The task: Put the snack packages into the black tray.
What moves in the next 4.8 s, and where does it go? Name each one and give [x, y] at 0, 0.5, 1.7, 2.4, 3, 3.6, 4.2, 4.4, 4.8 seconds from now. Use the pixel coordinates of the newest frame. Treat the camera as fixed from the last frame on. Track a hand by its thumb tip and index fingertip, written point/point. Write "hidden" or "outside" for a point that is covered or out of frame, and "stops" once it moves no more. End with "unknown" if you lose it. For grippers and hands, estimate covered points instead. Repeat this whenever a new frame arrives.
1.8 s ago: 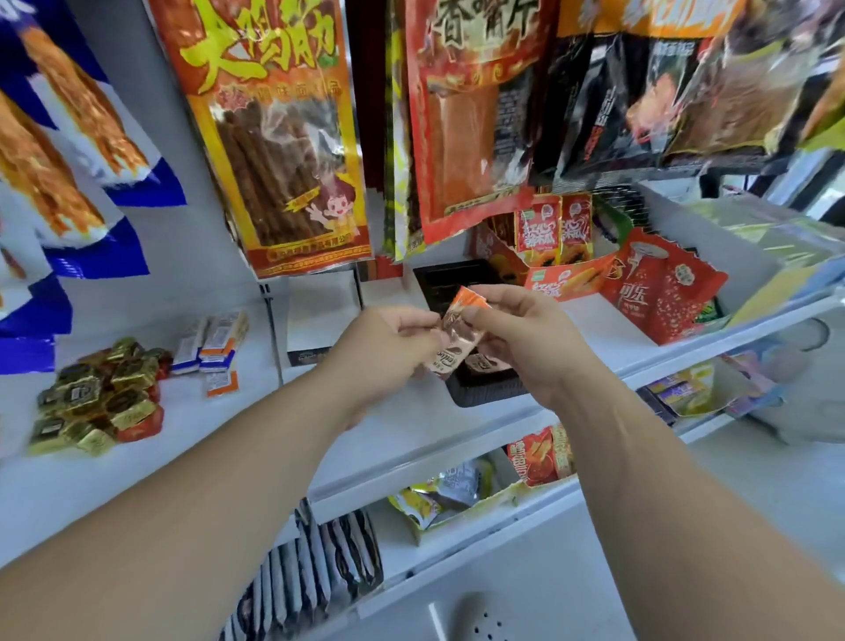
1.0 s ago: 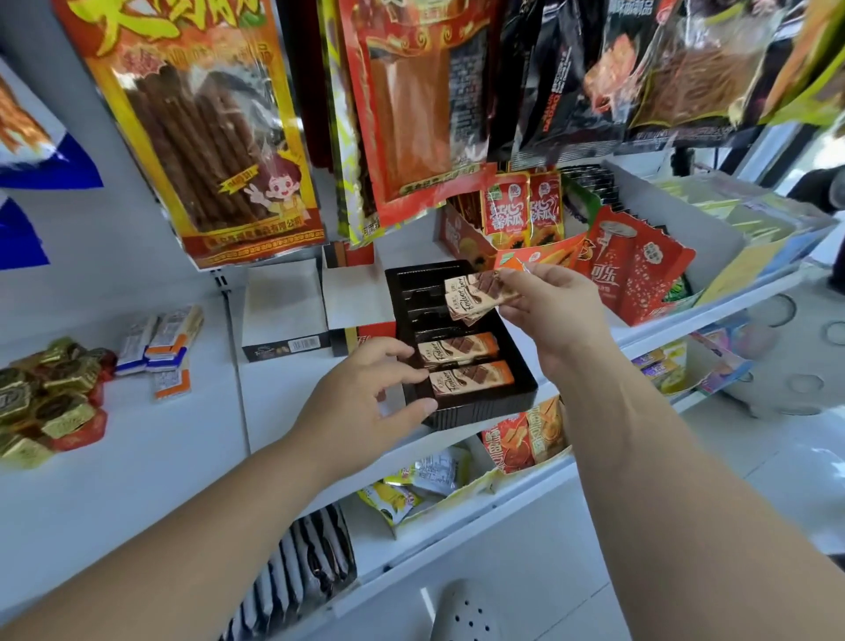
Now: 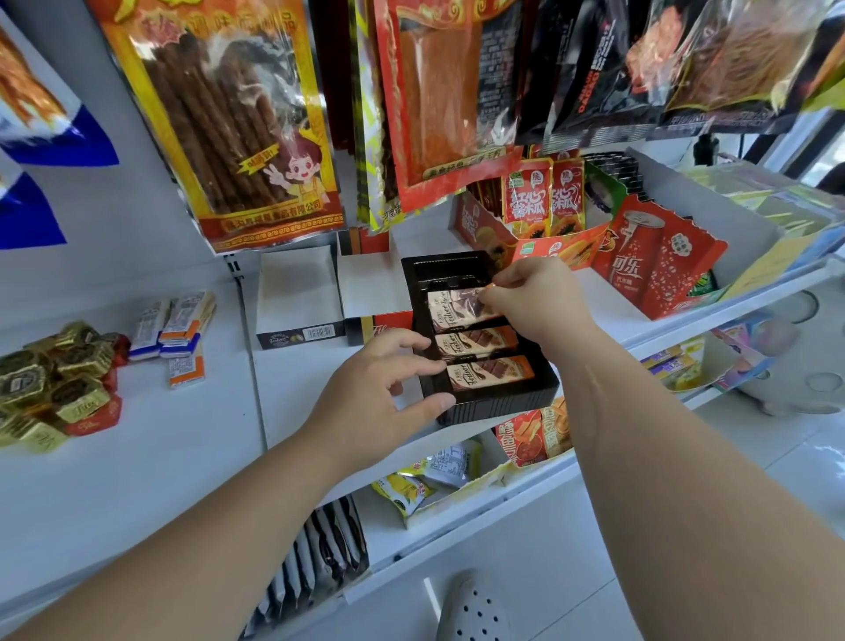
black plastic tray: [478, 334] [475, 335] [434, 328] stops
orange-tipped chocolate packet: [188, 317] [188, 317] [188, 317] [188, 317] [188, 317] [169, 377] [124, 379] [163, 371] [232, 363]
orange-tipped chocolate packet: [186, 367] [186, 367] [186, 367] [186, 367] [186, 367] [186, 367] [209, 358] [229, 353] [265, 381]
left hand: [450, 398]/[447, 367] [448, 400]/[447, 369] [384, 384]/[389, 347] [122, 417]/[113, 381] [126, 409]/[119, 360] [105, 399]/[112, 401] [72, 387]/[53, 408] [111, 383]/[107, 392] [188, 380]/[193, 377]
right hand: [480, 287]/[493, 284] [462, 298]/[451, 296] [426, 290]/[431, 272] [164, 363]/[158, 321] [209, 344]/[197, 338] [159, 365]/[186, 334] [206, 362]/[214, 347] [256, 351]/[263, 353] [302, 348]/[285, 346]

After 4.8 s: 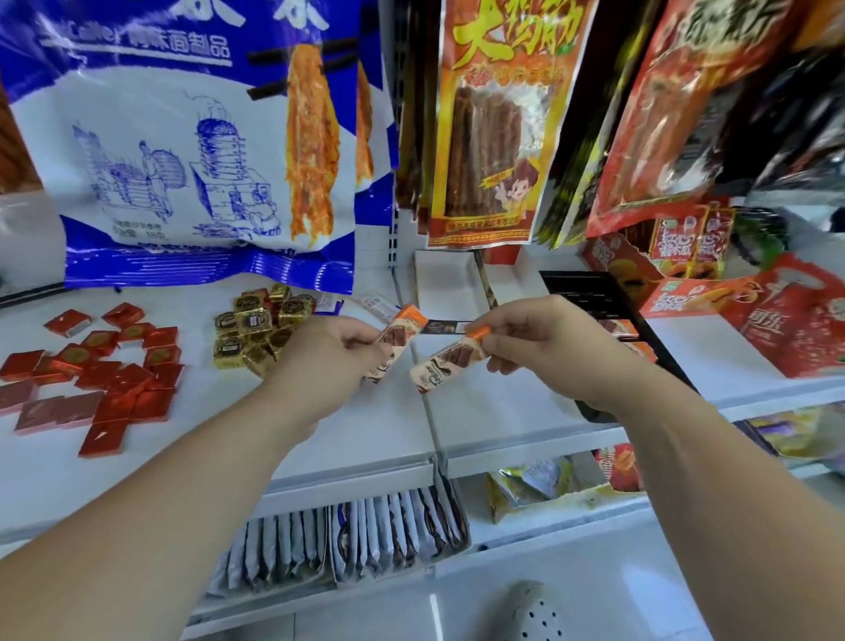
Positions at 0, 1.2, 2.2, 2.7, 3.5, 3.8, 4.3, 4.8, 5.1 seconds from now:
black plastic tray: [610, 324] [610, 324] [654, 374] [652, 373] [654, 374] [657, 374] [634, 371] stops
orange-tipped chocolate packet: [395, 340] [521, 347] [627, 317] [617, 325] [592, 330] [587, 332] [600, 332] stops
orange-tipped chocolate packet: [449, 359] [540, 339] [637, 314] [624, 322] [597, 328] [591, 331] [600, 332] stops
blue-tipped chocolate packets: [329, 305] [329, 305] [329, 305] [329, 305] [329, 305] [329, 305] [341, 308] [353, 311] [360, 312]
blue-tipped chocolate packet: [379, 308] [379, 308] [379, 308] [379, 308] [379, 308] [379, 308] [379, 308] [379, 308] [380, 325]
left hand: [389, 345]/[393, 344] [522, 343]/[535, 334] [616, 419]/[597, 367] [615, 422]/[590, 355] [612, 422]/[588, 357] [617, 421]/[588, 355] [394, 322]/[385, 298] [358, 314]/[357, 286] [366, 305]/[368, 290]
right hand: [488, 338]/[472, 334] [565, 313]/[564, 312] [676, 296]/[678, 294] [668, 304]/[665, 312] [638, 324]/[623, 308] [641, 329]/[616, 325] [487, 325]/[482, 311] [383, 324]/[376, 309] [386, 346]/[379, 342]

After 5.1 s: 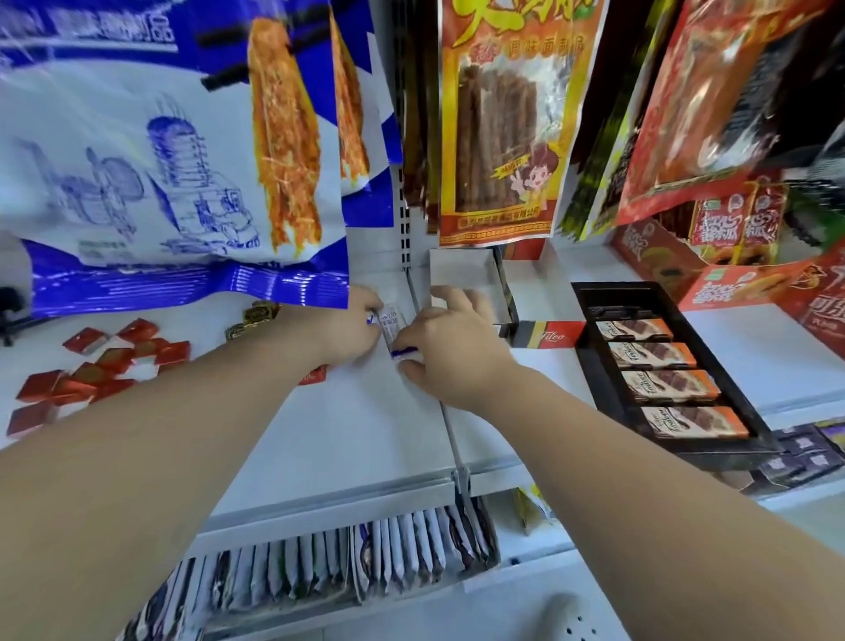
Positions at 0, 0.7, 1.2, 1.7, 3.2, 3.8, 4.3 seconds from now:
black plastic tray: [664, 367] [664, 367] [664, 367] [664, 367] [664, 367] [689, 379] [703, 412]
blue-tipped chocolate packets: [374, 319] [419, 385] [423, 376] [420, 409] [524, 333] [694, 318] [660, 311]
blue-tipped chocolate packet: [395, 330] [466, 388] [497, 356] [456, 386] [531, 315] [691, 315] [659, 308]
left hand: [379, 311]/[381, 294] [402, 371]/[446, 354] [413, 367]/[433, 349] [405, 429]/[409, 362] [513, 335]/[525, 308] [634, 383]/[611, 346] [642, 436]/[628, 391]
right hand: [401, 354]/[394, 349] [474, 427]/[490, 408] [518, 380]/[517, 365] [490, 400]/[475, 382] [576, 315]/[575, 281] [740, 305]/[760, 299] [696, 289]/[721, 285]

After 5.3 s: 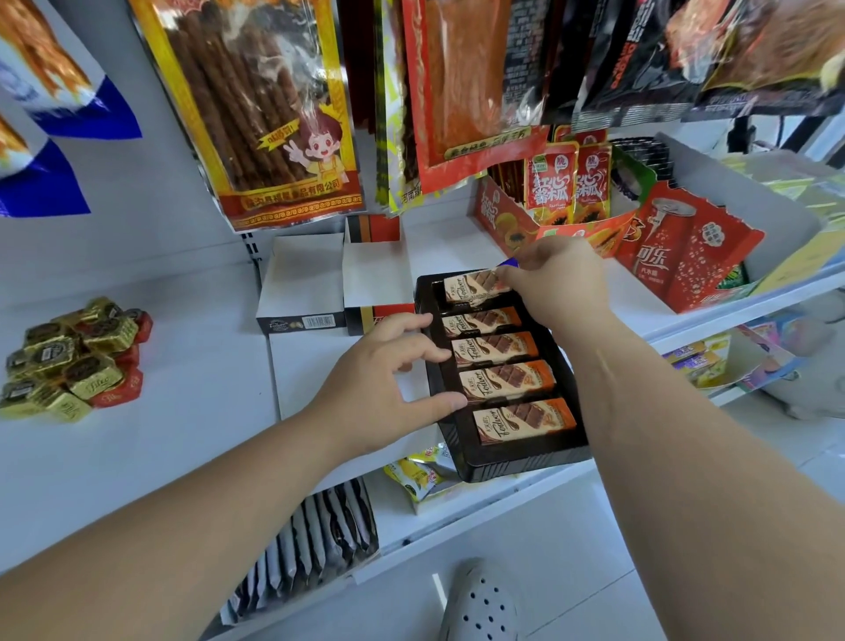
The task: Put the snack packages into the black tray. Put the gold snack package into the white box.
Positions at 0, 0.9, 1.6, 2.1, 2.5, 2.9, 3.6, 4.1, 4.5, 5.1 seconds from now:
black plastic tray: [499, 370] [503, 364] [489, 305] [471, 265] [465, 262] [476, 261] stops
blue-tipped chocolate packets: [477, 286] [463, 290] [444, 223] stops
blue-tipped chocolate packet: [479, 283] [463, 289] [444, 223] stops
white box with red ends: [378, 274] [378, 274] [378, 274] [378, 274] [378, 274] [378, 274] [349, 266] [303, 301] [294, 313] [294, 313]
gold foil square chocolate: hidden hidden hidden hidden hidden hidden [70, 388] [74, 383] [119, 384] [152, 385]
left hand: [464, 404]/[452, 363] [463, 392]/[453, 355] [500, 381]/[460, 323] [482, 319]/[458, 307] [443, 332]/[435, 296] [153, 403]/[146, 366] [106, 395]/[94, 367] [116, 385]/[105, 359] [180, 399]/[149, 323] [65, 404]/[41, 359]
right hand: [499, 262]/[516, 256] [492, 289]/[488, 284] [519, 370]/[527, 293] [508, 310]/[527, 284] [491, 298]/[508, 267] [259, 369]/[278, 327] [303, 346]/[308, 311] [291, 384]/[238, 380] [195, 393]/[174, 347] [194, 400]/[173, 363]

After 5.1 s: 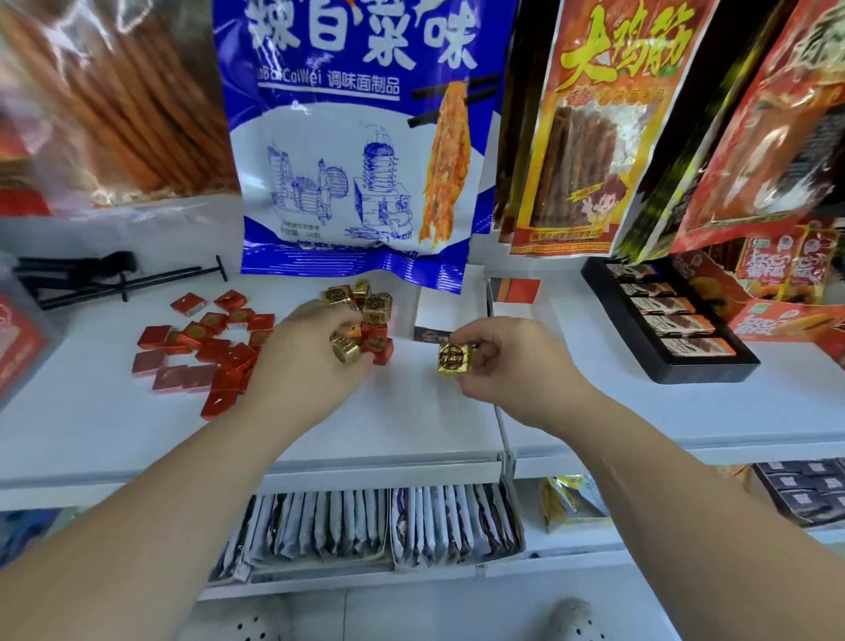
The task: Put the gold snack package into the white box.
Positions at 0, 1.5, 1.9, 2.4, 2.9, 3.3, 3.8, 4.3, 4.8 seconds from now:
white box with red ends: [520, 307] [520, 307] [520, 307] [520, 307] [520, 307] [530, 343] [521, 332] stops
gold foil square chocolate: [454, 358] [562, 357] [586, 357] [563, 350] [550, 361] [547, 386] stops
gold foil square chocolate: [346, 346] [496, 344] [535, 341] [525, 365] [525, 380] stops
gold foil square chocolate: hidden [347, 349] [347, 349] [347, 349] [347, 349] [347, 349] [347, 349] [347, 349] [367, 358]
left hand: [371, 355]/[363, 319] [522, 353]/[505, 348] [536, 343]/[527, 345] [537, 377]/[527, 364] [548, 392]/[522, 367] [526, 410]/[513, 385] [485, 392]/[482, 339] [355, 362]/[340, 347] [337, 365]/[332, 339]
right hand: [457, 377]/[446, 344] [561, 374]/[559, 341] [588, 371]/[583, 339] [560, 365]/[559, 334] [550, 372]/[541, 345] [552, 369]/[542, 379] [523, 324]/[523, 313] [379, 351]/[377, 328] [352, 329]/[326, 319]

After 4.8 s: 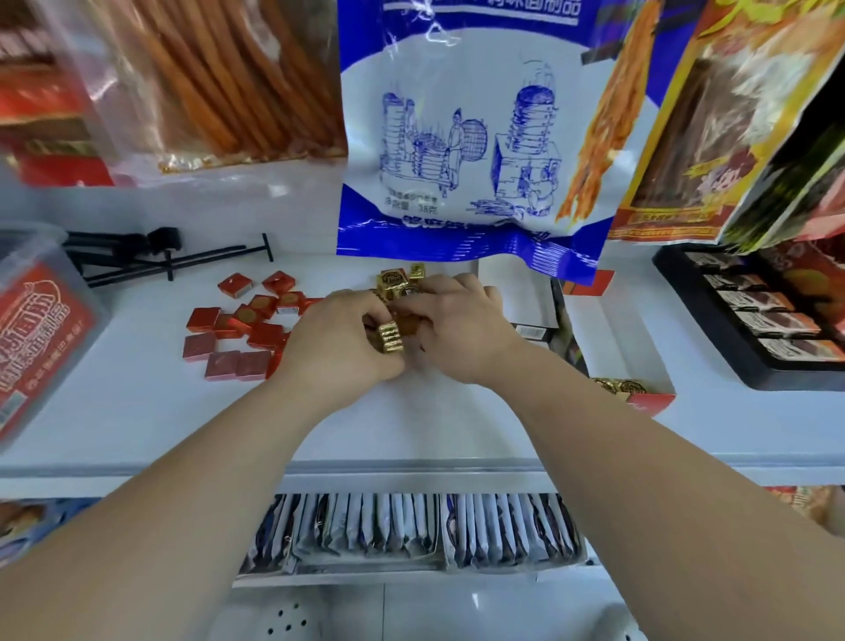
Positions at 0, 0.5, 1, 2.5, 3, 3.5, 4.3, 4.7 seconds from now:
gold foil square chocolate: [389, 337] [401, 376] [361, 346] [389, 405] [466, 371] [579, 324] [579, 320] [611, 321]
gold foil square chocolate: [431, 350] [457, 362] [461, 375] [439, 411] [531, 368] [677, 337] [669, 369] [669, 369]
left hand: [400, 357]/[394, 328] [420, 394]/[414, 362] [370, 362]/[364, 332] [402, 425]/[393, 396] [467, 398]/[481, 357] [597, 332]/[601, 320] [632, 327]/[585, 320] [581, 319]/[599, 321]
right hand: [416, 318]/[384, 305] [474, 376]/[443, 374] [457, 343]/[450, 345] [425, 430]/[431, 384] [526, 394]/[531, 352] [651, 356]/[648, 318] [624, 323]/[611, 312] [607, 350]/[616, 306]

